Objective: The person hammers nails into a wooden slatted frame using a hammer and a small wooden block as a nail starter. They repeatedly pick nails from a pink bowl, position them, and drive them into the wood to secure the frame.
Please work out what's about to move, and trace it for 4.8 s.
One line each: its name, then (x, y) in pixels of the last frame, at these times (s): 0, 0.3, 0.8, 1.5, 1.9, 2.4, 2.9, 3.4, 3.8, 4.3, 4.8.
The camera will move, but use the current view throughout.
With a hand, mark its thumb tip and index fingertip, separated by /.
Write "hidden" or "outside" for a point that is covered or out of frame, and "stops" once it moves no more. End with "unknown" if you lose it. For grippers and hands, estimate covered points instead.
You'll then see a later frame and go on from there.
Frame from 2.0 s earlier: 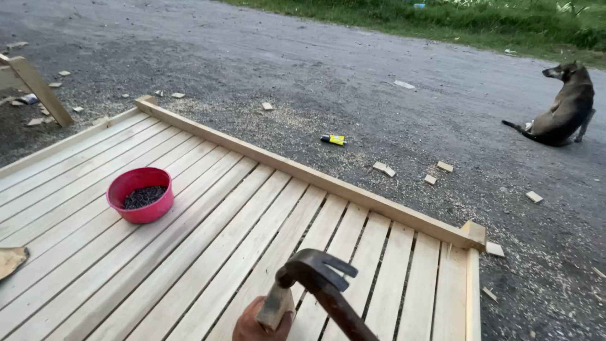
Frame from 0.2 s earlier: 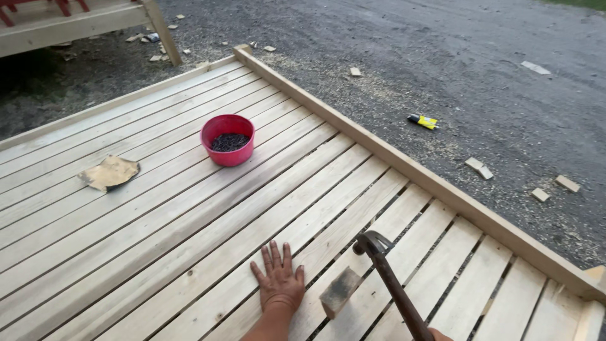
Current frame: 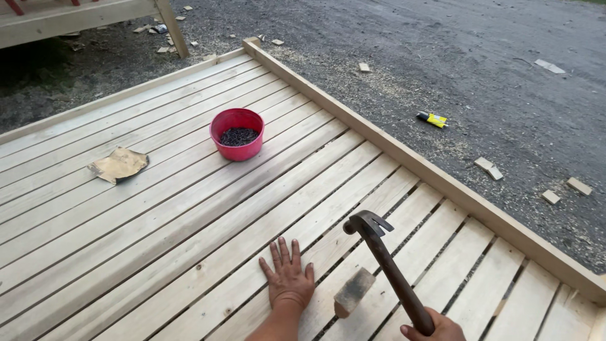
claw hammer: hidden (373, 266) (377, 270) (378, 276) (385, 259) (393, 278) (413, 290) (415, 285) (416, 280) (397, 296) (392, 298)
left hand: (310, 265)/(292, 240) (312, 265)/(294, 241) (312, 266)/(295, 242) (310, 267)/(292, 243) (311, 270)/(293, 244) (310, 269)/(293, 244) (320, 258)/(291, 243) stops

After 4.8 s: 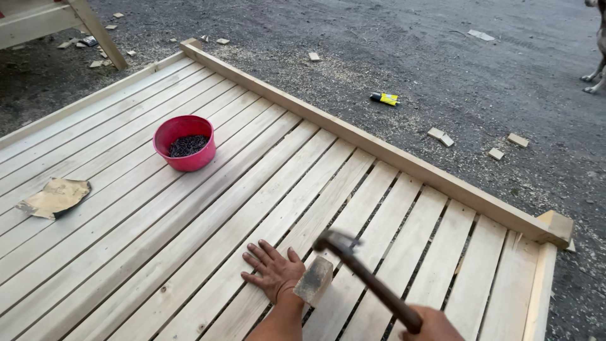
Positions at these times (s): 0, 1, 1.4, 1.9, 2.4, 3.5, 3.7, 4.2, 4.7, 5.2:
claw hammer: (365, 275) (366, 274) (376, 249) (366, 255) (356, 279) (415, 270) (417, 271) (416, 277) (415, 304) (418, 298)
left hand: (290, 251)/(259, 242) (290, 251)/(259, 241) (291, 251)/(260, 241) (290, 252)/(260, 241) (289, 252)/(260, 241) (309, 286)/(274, 252) (310, 290)/(274, 254) (292, 278)/(266, 255) (304, 284)/(274, 256) (330, 337)/(313, 300)
right hand: (398, 330)/(400, 319) (391, 329)/(399, 321) (392, 308)/(404, 310) (393, 320)/(404, 319) (381, 333)/(389, 325) (426, 321)/(439, 327) (425, 325)/(437, 332) (431, 327)/(443, 326) outside outside

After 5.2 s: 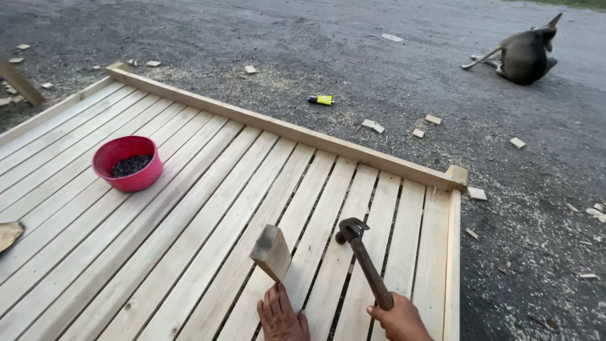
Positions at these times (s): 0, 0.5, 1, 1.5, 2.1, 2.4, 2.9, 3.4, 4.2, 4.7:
claw hammer: (365, 262) (373, 259) (374, 260) (376, 262) (376, 263) (376, 261) (379, 266) (378, 266) (356, 257) (382, 243)
wooden wedge block: (271, 253) (272, 246) (282, 255) (266, 244) (290, 236) (315, 175) (277, 242) (314, 241) (306, 244) (310, 249)
left hand: (298, 317)/(278, 288) (292, 259)/(279, 229) (298, 256)/(293, 234) (283, 232)/(279, 217) (309, 237)/(298, 219) (332, 179)/(321, 176) (293, 236)/(290, 217) (327, 245)/(325, 225) (318, 249)/(315, 230) (319, 258)/(317, 235)
right hand: (368, 309)/(380, 314) (366, 295)/(377, 303) (367, 303)/(376, 309) (370, 307)/(379, 313) (368, 307)/(377, 316) (370, 306)/(380, 310) (371, 307)/(380, 313) (374, 311)/(384, 313) (377, 334)/(390, 317) (405, 339)/(412, 303)

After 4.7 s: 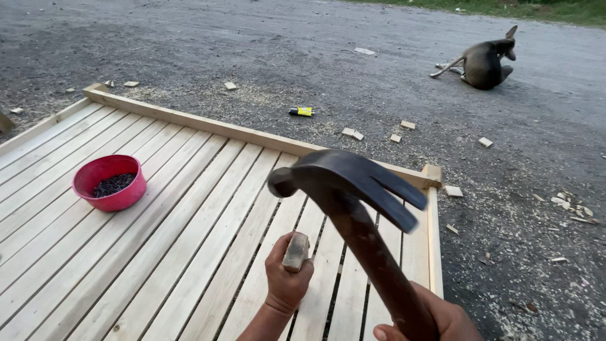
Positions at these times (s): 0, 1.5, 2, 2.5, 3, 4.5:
claw hammer: (365, 242) (348, 233) (369, 266) (372, 273) (368, 270) (373, 275)
wooden wedge block: (296, 253) (301, 272) stops
left hand: (305, 261)/(302, 238) (270, 282)/(236, 276) (271, 282)/(235, 275) (271, 282)/(236, 275) (269, 280)/(234, 273) (271, 271)/(236, 267)
right hand: (391, 331)/(396, 297) (368, 287)/(377, 280) (396, 312)/(401, 303) (401, 316)/(400, 303) (401, 305)/(399, 292) (410, 321)/(406, 305)

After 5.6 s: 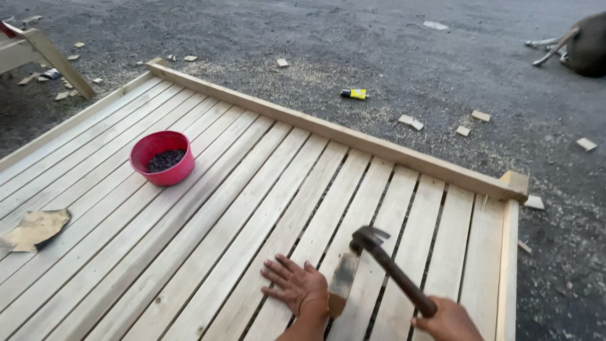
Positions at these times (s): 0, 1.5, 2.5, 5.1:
claw hammer: (391, 267) (380, 238) (381, 244) (369, 236)
left hand: (306, 265)/(274, 257) (306, 267)/(273, 256) (306, 267)/(274, 257) (207, 179)/(182, 156)
right hand: (408, 320)/(419, 318) (398, 298)/(408, 297) (392, 303)/(401, 298) (372, 275)/(385, 271)

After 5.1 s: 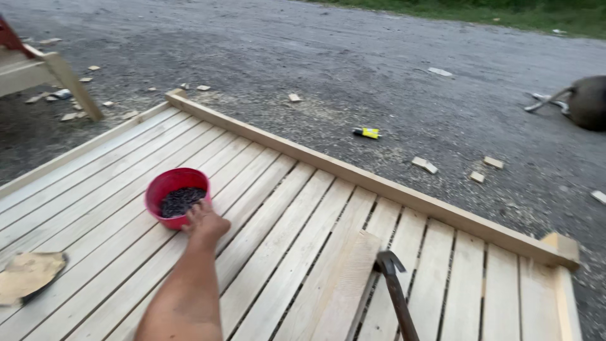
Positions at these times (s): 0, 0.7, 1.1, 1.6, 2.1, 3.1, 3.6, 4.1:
claw hammer: (396, 292) (400, 271) (421, 286) (426, 268) (408, 274) (395, 257) (407, 256) (408, 254)
pink bowl of nails: (178, 198) (227, 229) (294, 243) (287, 242) (267, 254) (281, 231) stops
left hand: (223, 221)/(197, 194) (261, 231)/(258, 230) (337, 258)/(314, 236) (321, 248)/(311, 255) (301, 263)/(292, 260) (311, 237)/(305, 243) (293, 240)/(287, 222) (294, 227)/(292, 229)
right hand: (402, 340)/(415, 334) (406, 324)/(416, 319) outside (439, 317)/(451, 317) (428, 322)/(435, 318) (404, 299)/(415, 300) (420, 303)/(430, 302) (424, 300)/(433, 300)

